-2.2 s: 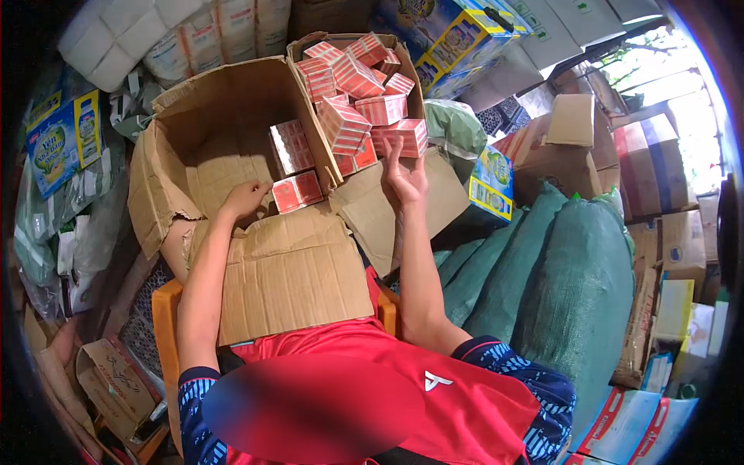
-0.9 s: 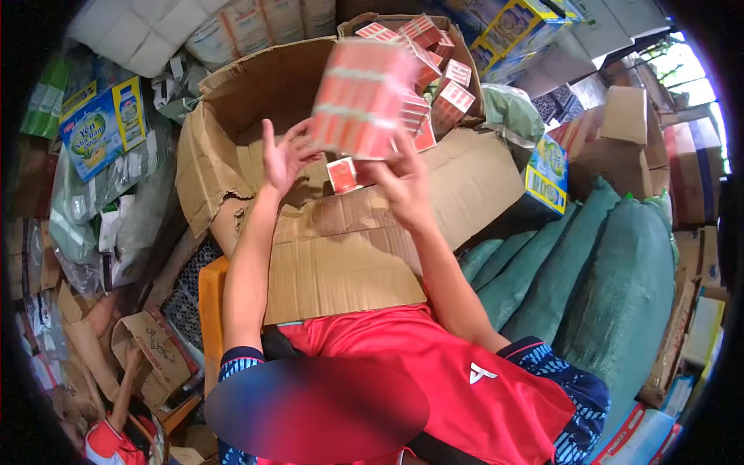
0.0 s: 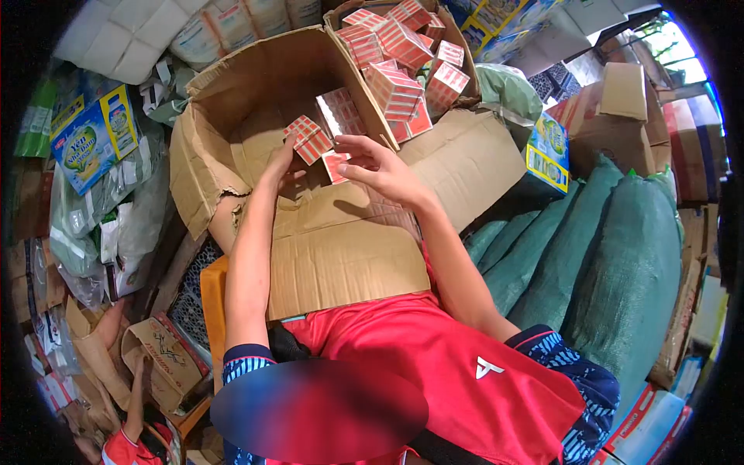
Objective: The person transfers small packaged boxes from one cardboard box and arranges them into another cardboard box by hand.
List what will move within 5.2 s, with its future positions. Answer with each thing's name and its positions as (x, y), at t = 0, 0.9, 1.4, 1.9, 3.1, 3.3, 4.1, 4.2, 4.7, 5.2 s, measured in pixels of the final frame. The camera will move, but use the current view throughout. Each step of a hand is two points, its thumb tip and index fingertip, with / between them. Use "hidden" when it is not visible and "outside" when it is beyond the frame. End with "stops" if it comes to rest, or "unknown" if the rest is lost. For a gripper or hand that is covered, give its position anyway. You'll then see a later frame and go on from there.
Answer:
red and white shrink-wrapped pack: (307, 138) (306, 123) (310, 134) (310, 130) (317, 142) (317, 142) hidden hidden hidden hidden
red and white shrink-wrapped pack: (393, 91) (393, 91) (393, 91) (406, 88) (291, 119) (297, 123) (314, 122) stops
red and white shrink-wrapped pack: (410, 122) (410, 122) (410, 122) (410, 122) (410, 122) (410, 122) (410, 122) (418, 113) (412, 111) (434, 111)
left hand: (297, 131)/(303, 144) (302, 139)/(282, 134) (311, 152)/(300, 142) (313, 143)/(305, 140) (273, 119)/(290, 126) (289, 126)/(283, 138) (318, 138)/(312, 139) (316, 137)/(310, 135) (302, 128)/(278, 123) (349, 146)/(313, 105)
right hand: (341, 169)/(339, 140) (416, 116)/(432, 98) (390, 110)/(426, 79) (406, 108)/(429, 111) (353, 144)/(358, 122) (355, 144)/(357, 124) (408, 126)/(444, 102) (394, 137)/(438, 103) (407, 125)/(430, 115) (429, 121)/(435, 115)

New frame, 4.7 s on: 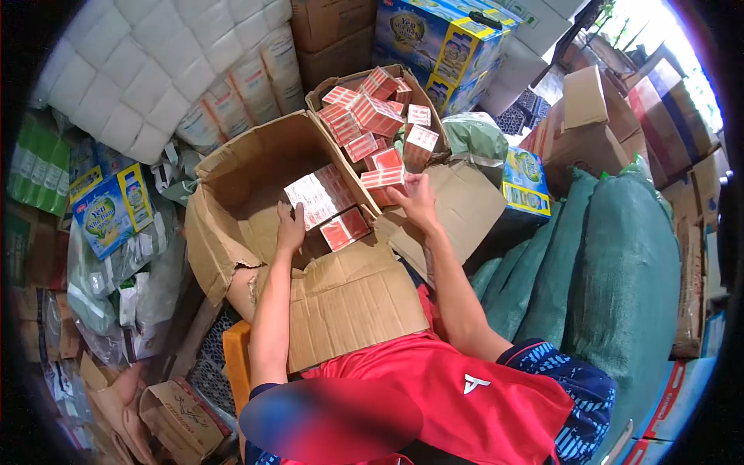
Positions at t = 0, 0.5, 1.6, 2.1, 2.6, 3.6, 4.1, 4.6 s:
red and white shrink-wrapped pack: (382, 183) (382, 186) (342, 220) (339, 228) (347, 230) stops
red and white shrink-wrapped pack: (386, 159) (386, 159) (386, 159) (378, 165) (358, 142) (292, 224) (300, 233) (311, 243)
left hand: (300, 204)/(279, 200) (340, 217)/(306, 187) (345, 236)/(328, 209) (325, 225)/(318, 218) (276, 193)/(284, 197) (271, 196)/(278, 193) (280, 199)/(284, 199) (294, 210)/(304, 220)
right hand: (387, 190)/(407, 177) (399, 187)/(405, 180) (425, 175)/(420, 176) (374, 179)/(399, 152) (365, 145)/(411, 116) (302, 244)/(276, 202) (312, 246)/(284, 214) (313, 253)/(301, 227)

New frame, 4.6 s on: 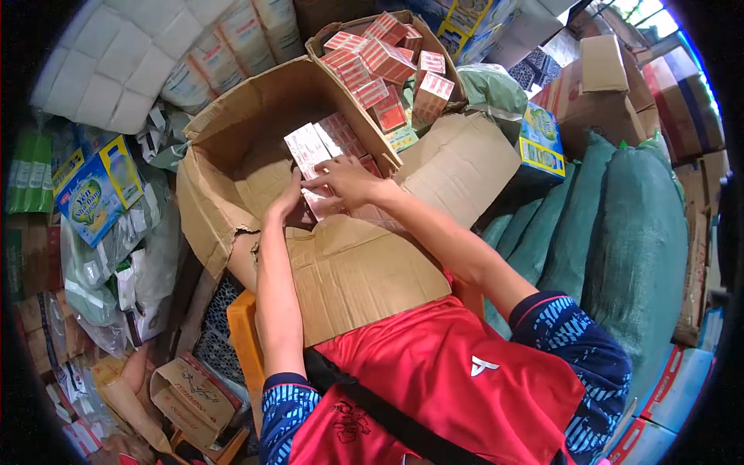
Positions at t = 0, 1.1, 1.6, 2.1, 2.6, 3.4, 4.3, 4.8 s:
red and white shrink-wrapped pack: (387, 60) (387, 60) (377, 58) (359, 45) (256, 166) (280, 190) (276, 178) hidden
left hand: (298, 164)/(308, 174) (299, 170)/(299, 183) (284, 156)/(286, 163) (246, 152)/(280, 139) (252, 155)/(258, 155) (278, 180)/(252, 166) (287, 189)/(267, 164) (296, 203)/(294, 189)
right hand: (322, 211)/(306, 182) (405, 95)/(405, 86) (400, 48)/(386, 62) (377, 49)/(377, 41) (307, 180)/(303, 164) (320, 174)/(315, 160) (323, 172)/(317, 160) (317, 174)/(315, 161)

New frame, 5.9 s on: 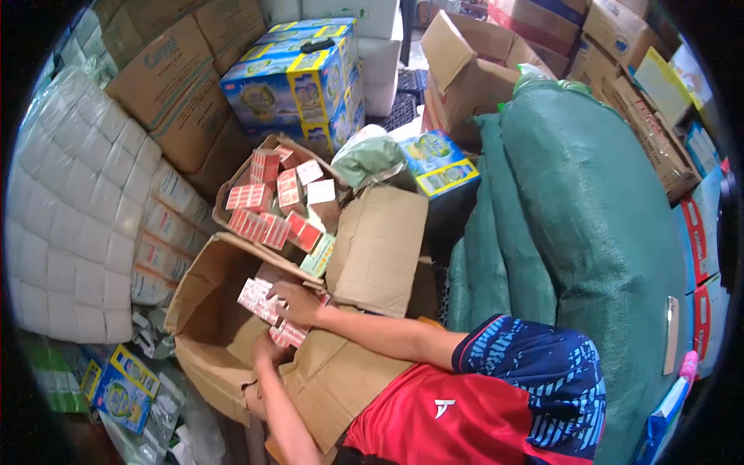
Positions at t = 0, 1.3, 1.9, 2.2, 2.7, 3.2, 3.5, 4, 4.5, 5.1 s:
red and white shrink-wrapped pack: (273, 230) (257, 228) (275, 234) (266, 224) (250, 311) (222, 321) (292, 308) (304, 308) hidden hidden
red and white shrink-wrapped pack: (245, 224) (238, 221) (261, 215) (277, 184) (270, 257) (288, 246) (289, 246) (289, 243) (263, 302) (247, 302)
left hand: (292, 344)/(278, 334) (255, 326)/(238, 333) (260, 328)/(242, 329) (237, 319)/(229, 314) (246, 322)/(243, 311) (220, 332)/(223, 319) (277, 309)/(258, 299) (297, 313)/(284, 295) (258, 325)/(251, 301) (240, 315)/(244, 305)
right hand: (277, 306)/(271, 296) (252, 225)/(260, 229) (279, 197)/(279, 218) (308, 185)/(271, 200) (286, 286)/(276, 263) (303, 263)/(282, 262) (304, 264)/(283, 272) (302, 262)/(283, 269) (291, 333)/(269, 282) (292, 326)/(277, 311)

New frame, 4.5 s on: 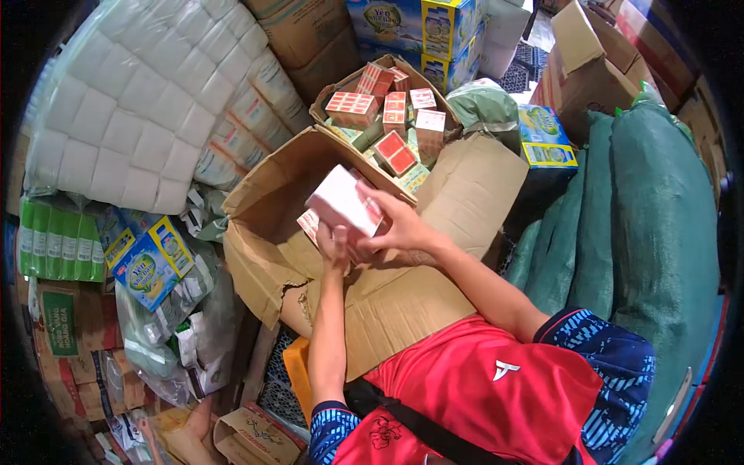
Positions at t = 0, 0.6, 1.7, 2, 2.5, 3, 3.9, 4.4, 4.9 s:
red and white shrink-wrapped pack: (345, 203) (321, 203) (354, 186) stops
red and white shrink-wrapped pack: (430, 133) (430, 133) (420, 149) (383, 113) (320, 223) (328, 220) (323, 206) (333, 204) (332, 206)
left hand: (333, 225)/(330, 201) (312, 212)/(317, 205) (342, 211)/(344, 203) (324, 207)/(329, 198) (304, 213)/(307, 210) (312, 212)/(308, 216) (320, 215)/(309, 213) (339, 219)/(323, 218) (310, 212)/(318, 217)
right hand: (366, 243)/(362, 184) (367, 237)/(358, 216) (420, 159)/(423, 133) (392, 134)/(389, 98) (346, 223)/(334, 208) (407, 194)/(404, 189) (408, 194)/(407, 192) (415, 174)/(418, 166) (407, 123)/(421, 104)

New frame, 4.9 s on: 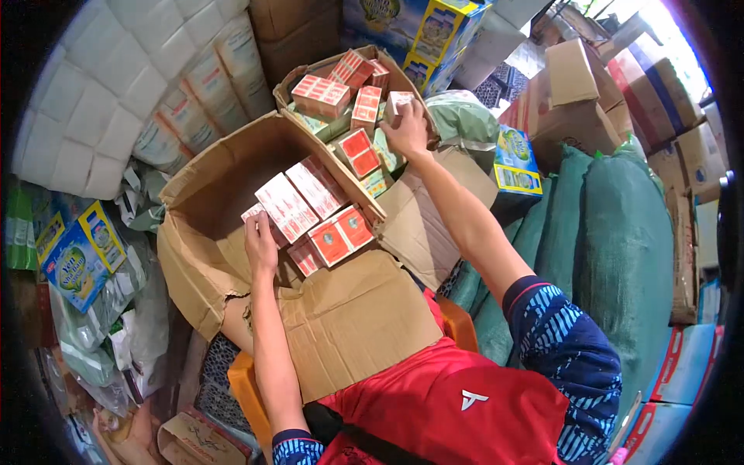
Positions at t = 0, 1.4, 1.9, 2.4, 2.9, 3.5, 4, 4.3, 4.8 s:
red and white shrink-wrapped pack: (400, 108) (233, 246) (258, 231) (259, 223) (258, 227) stops
red and white shrink-wrapped pack: (320, 95) (320, 95) (320, 95) (320, 95) (317, 98) (343, 107) (280, 115) (245, 223) (220, 233)
left hand: (261, 213)/(269, 218) (207, 243)/(221, 218) (258, 220)/(252, 218) (260, 227)/(245, 217) (259, 229)/(242, 218) (258, 228)/(240, 218) (239, 237)/(233, 210) (231, 230)/(240, 201) (200, 241)/(210, 217)
right hand: (382, 124)/(401, 106) (327, 253)/(328, 214) (337, 233)/(338, 211) (350, 215)/(350, 196) (336, 119)/(346, 89) (341, 125)/(363, 106) (302, 153)/(314, 128) (275, 264)/(274, 206) (311, 247)/(303, 228)

